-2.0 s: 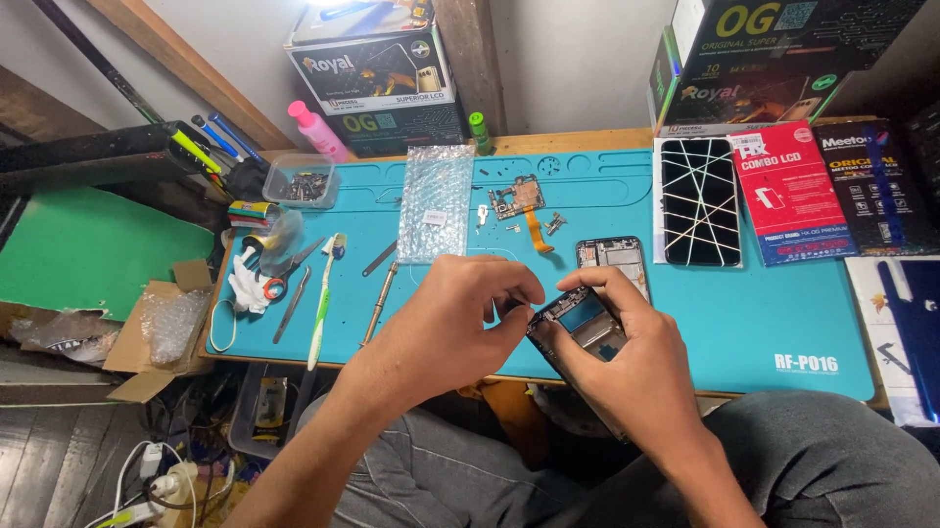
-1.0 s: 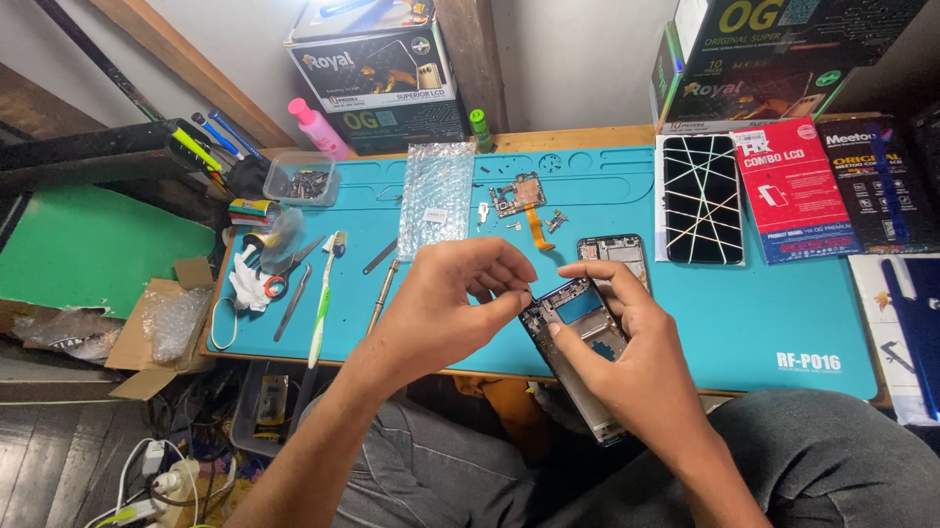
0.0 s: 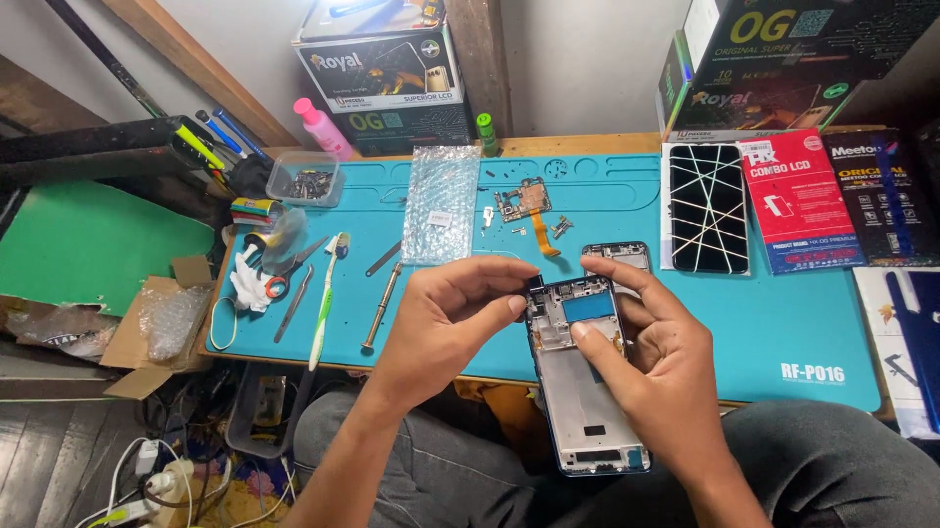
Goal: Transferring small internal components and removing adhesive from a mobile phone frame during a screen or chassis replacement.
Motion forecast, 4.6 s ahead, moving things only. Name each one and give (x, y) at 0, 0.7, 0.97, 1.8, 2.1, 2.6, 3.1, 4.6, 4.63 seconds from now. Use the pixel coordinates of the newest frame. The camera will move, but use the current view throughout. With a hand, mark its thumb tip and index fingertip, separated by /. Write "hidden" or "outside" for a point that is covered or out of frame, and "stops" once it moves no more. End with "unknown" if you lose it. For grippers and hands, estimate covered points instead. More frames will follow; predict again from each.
blue-edged phone frame with blue patches: (587, 377) (567, 358) (560, 342) (578, 386) (595, 397) stops
left hand: (525, 302)/(538, 274) (534, 306)/(540, 259) (546, 304)/(549, 271) (538, 303)/(556, 283) (530, 316)/(537, 295) stops
right hand: (577, 327)/(580, 258) (579, 323)/(605, 281) (569, 331)/(601, 298) (579, 339)/(584, 268) (577, 340)/(572, 266) (570, 344)/(566, 269) stops

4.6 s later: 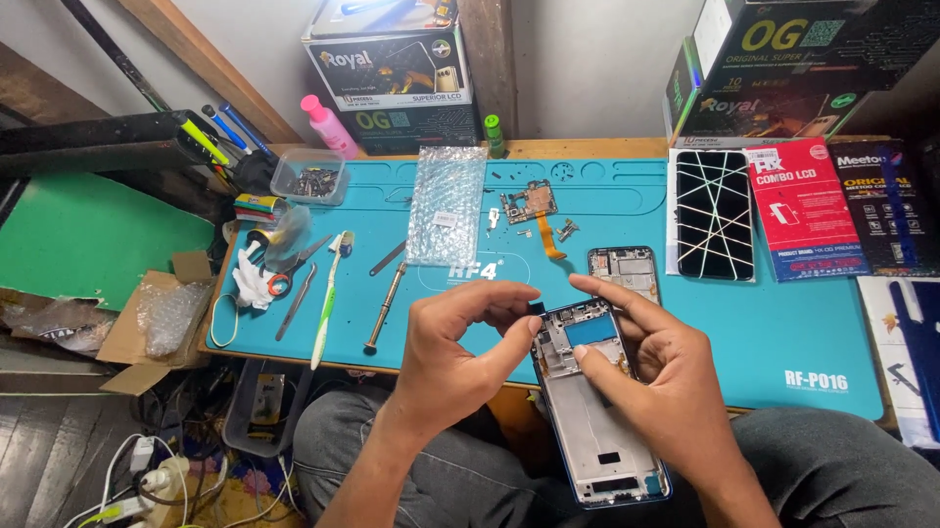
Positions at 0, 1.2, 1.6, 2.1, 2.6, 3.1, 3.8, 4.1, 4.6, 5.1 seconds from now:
blue-edged phone frame with blue patches: (599, 403) (593, 394) (582, 373) (592, 346) (499, 310) (539, 347) (563, 380) stops
left hand: (538, 319)/(541, 298) (518, 315)/(541, 299) (523, 323)/(540, 302) (547, 361)/(555, 344) (465, 339)/(472, 323) (507, 373)/(516, 359) (497, 324)/(507, 301) (496, 321)/(504, 300) (487, 312)/(494, 323) (484, 316)/(489, 316)
right hand: (578, 348)/(572, 275) (581, 343)/(578, 271) (585, 329)/(592, 272) (602, 305)/(620, 257) (646, 286)/(657, 253) (551, 329)/(554, 294) (552, 355)/(546, 298) (556, 361)/(547, 299) stops

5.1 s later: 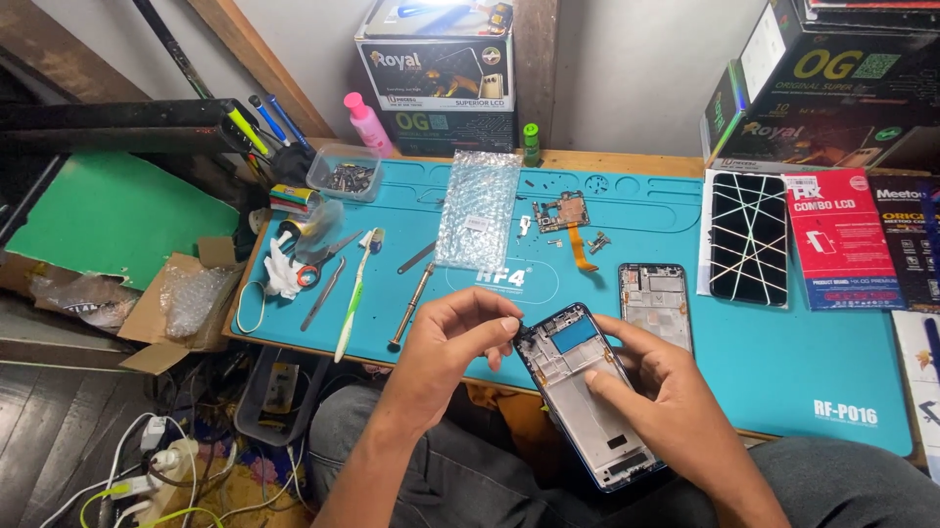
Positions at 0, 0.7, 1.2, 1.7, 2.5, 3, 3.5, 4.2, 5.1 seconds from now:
blue-edged phone frame with blue patches: (590, 396) (612, 409) (618, 414) (613, 404) (699, 308) (626, 316) (558, 324) (596, 298) (788, 257)
small black flex component: hidden (553, 337) (556, 336) (540, 325) (494, 218) (492, 225) (492, 225) (492, 225) (561, 260)
left hand: (517, 322)/(522, 322) (549, 339)/(549, 335) (546, 335)/(547, 331) (524, 329)/(525, 330) (486, 224)/(485, 219) (538, 268)/(546, 266) (526, 351)/(526, 331) (500, 285)/(506, 272) (558, 267)/(554, 262)
right hand: (588, 371)/(576, 314) (580, 348)/(598, 368) (580, 347)/(599, 369) (581, 350)/(576, 325) (719, 295)/(762, 250) (657, 315)/(668, 270) (599, 334)/(598, 298) (631, 318)/(643, 283) (820, 292)/(852, 285)

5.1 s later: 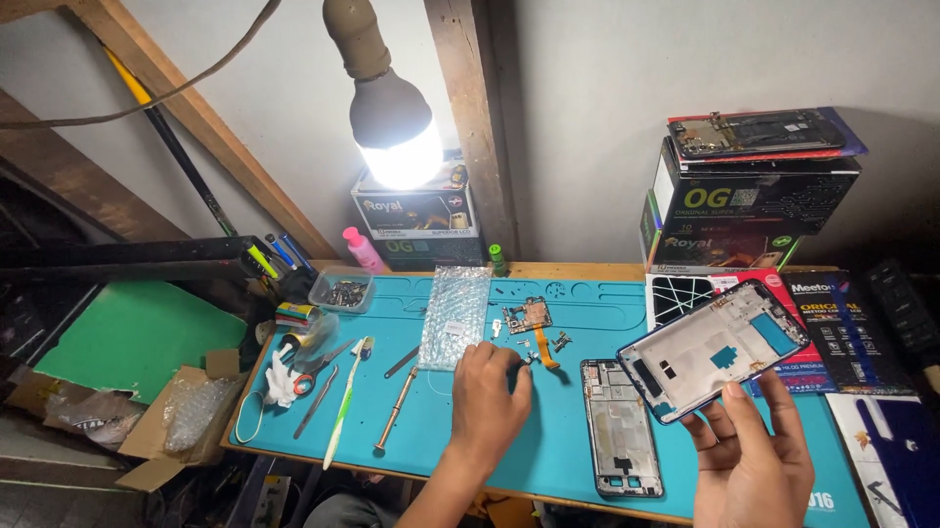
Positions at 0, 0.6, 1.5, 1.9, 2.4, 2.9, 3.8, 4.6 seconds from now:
blue-edged phone frame with blue patches: (712, 351) (478, 345) (457, 316) stops
black-edged gray phone frame: (621, 427) (621, 427) (604, 423) (590, 412) (525, 389) (472, 365) (475, 354) (492, 352)
left hand: (523, 368)/(520, 363) (439, 365)/(448, 355) (486, 380)/(485, 365) (559, 404)/(560, 392) (531, 351)/(532, 326) (467, 320)/(482, 313) (464, 323)/(484, 324) (455, 324)/(473, 322)
right hand: (731, 382)/(764, 374) (598, 404)/(608, 358) (587, 437)/(646, 373) (581, 440)/(635, 372) (614, 340)/(565, 356) (587, 335)/(533, 361) (587, 324)/(521, 348) (618, 324)/(540, 347)

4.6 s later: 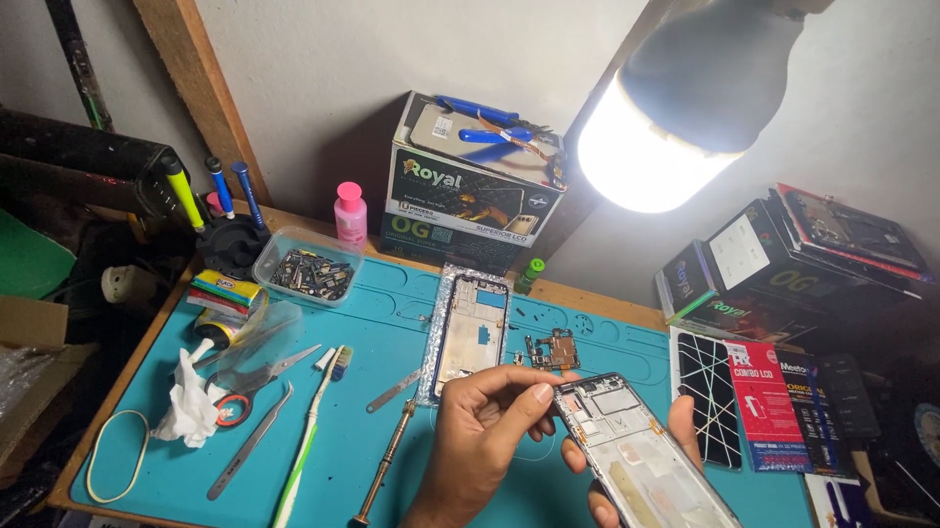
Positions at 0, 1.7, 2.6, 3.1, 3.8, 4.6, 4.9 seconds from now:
black-edged gray phone frame: (639, 462) (637, 490) (639, 477) (636, 480) (621, 483) (627, 484) (632, 480)
left hand: (546, 389)/(567, 388) (592, 452)/(611, 436) (569, 412)/(585, 404) (560, 406)/(572, 423) (564, 413)/(576, 403) (572, 422)/(578, 405) (567, 418)/(575, 387)
right hand: (685, 398)/(572, 398) (698, 494)/(614, 446) (688, 427)/(580, 423) (679, 417)/(576, 408) (680, 441)/(590, 400) (677, 444)/(588, 403) (684, 437)/(602, 392)

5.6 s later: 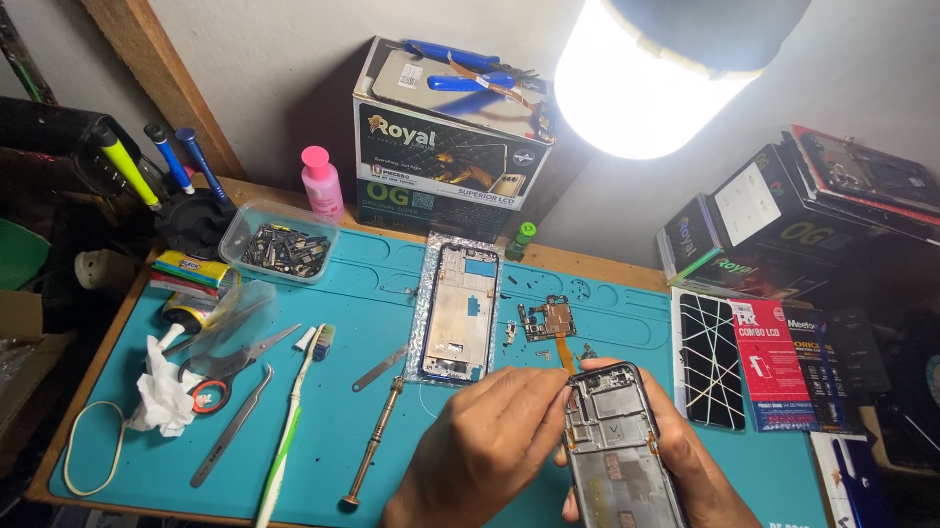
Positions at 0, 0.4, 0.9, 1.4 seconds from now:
black-edged gray phone frame: (623, 458) (616, 456) (645, 447) (663, 455)
left hand: (562, 395)/(567, 379) (569, 393)/(561, 384) (550, 376)/(561, 379) (541, 384)/(563, 392)
right hand: (675, 428)/(589, 366) (665, 428)/(595, 364) (706, 409)/(615, 344) (678, 370)/(633, 342)

